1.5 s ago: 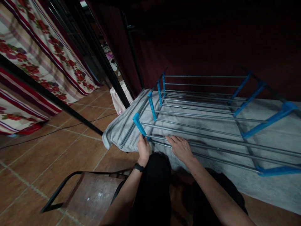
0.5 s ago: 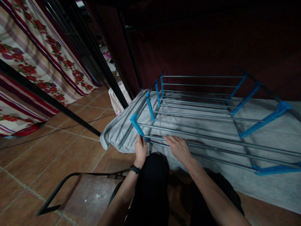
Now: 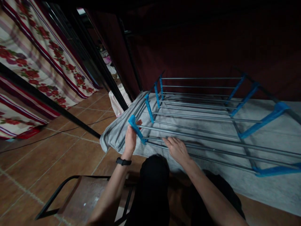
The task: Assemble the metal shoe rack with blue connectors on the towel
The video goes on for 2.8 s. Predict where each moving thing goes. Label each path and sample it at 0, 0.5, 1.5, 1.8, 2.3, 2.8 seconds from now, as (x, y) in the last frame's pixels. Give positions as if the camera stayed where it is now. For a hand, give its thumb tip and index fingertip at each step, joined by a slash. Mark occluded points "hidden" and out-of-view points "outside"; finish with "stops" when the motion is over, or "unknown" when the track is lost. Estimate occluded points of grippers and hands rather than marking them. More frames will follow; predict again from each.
thin metal rod: (202, 148) (203, 148) (204, 148) (204, 148) (202, 155) (205, 153)
left hand: (129, 126)/(137, 120) (130, 122)/(136, 121) (131, 123)/(139, 124) stops

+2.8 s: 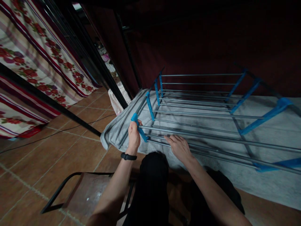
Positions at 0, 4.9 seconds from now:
metal shoe rack with blue connectors: (199, 119) (192, 112)
thin metal rod: (205, 149) (198, 144)

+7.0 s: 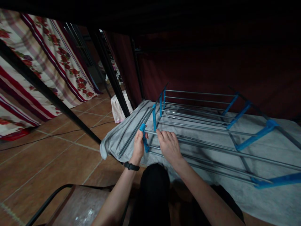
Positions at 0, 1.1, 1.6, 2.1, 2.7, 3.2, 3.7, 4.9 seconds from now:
right hand: (160, 139)/(156, 131) (161, 139)/(157, 133) (162, 141)/(157, 133) (257, 186)/(250, 176) (282, 183)/(272, 173) (271, 181)/(263, 175) (273, 181)/(265, 179) (272, 179)/(263, 178)

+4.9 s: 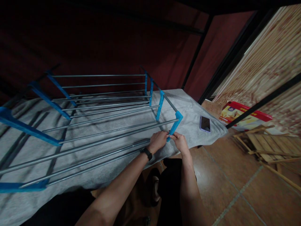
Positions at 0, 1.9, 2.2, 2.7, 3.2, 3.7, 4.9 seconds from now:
metal shoe rack with blue connectors: (115, 118) (118, 123) stops
thin metal rod: (111, 154) (111, 154) (111, 154) (111, 154) (111, 154) (118, 155) (119, 155)
left hand: (167, 136)/(169, 136) (30, 190)/(25, 182) (26, 191)/(28, 181) (37, 191)/(35, 180) (48, 190)/(48, 181) (38, 186)/(42, 182) (45, 192)/(50, 181)

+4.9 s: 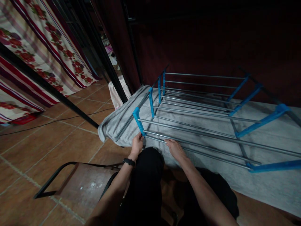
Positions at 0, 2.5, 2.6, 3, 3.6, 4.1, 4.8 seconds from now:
metal shoe rack with blue connectors: (195, 118) (194, 111) (194, 111) (194, 110) (192, 112) stops
thin metal rod: (194, 145) (180, 137) (180, 137) (178, 137) stops
left hand: (144, 137)/(146, 133) (238, 163)/(247, 163) (238, 163)/(247, 164) (237, 163)/(246, 163) (237, 163)/(245, 164) stops

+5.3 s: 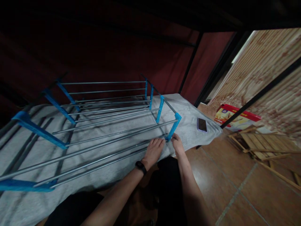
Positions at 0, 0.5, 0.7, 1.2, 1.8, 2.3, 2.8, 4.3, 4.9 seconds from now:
metal shoe rack with blue connectors: (119, 122) (119, 121) (119, 121) (120, 121) (119, 121) (117, 121) (114, 125) (122, 126) (122, 126)
thin metal rod: (113, 155) (111, 154) (111, 153) (112, 153) (111, 154) (112, 155) (116, 154) (129, 151) (130, 151)
left hand: (160, 147)/(166, 141) (162, 138)/(164, 137) (165, 138)/(166, 136) (164, 139)/(168, 135) (164, 138)/(168, 136) (165, 138)/(169, 137) (150, 159)/(155, 154) (60, 190)/(58, 189) (60, 191)/(60, 187)
right hand: (171, 140)/(169, 135) (170, 138)/(168, 135) (170, 137)/(168, 136) (170, 139)/(168, 136) (170, 141)/(168, 137) (169, 142)/(168, 137) (170, 144)/(170, 140) (112, 168)/(104, 169) (111, 168)/(104, 169)

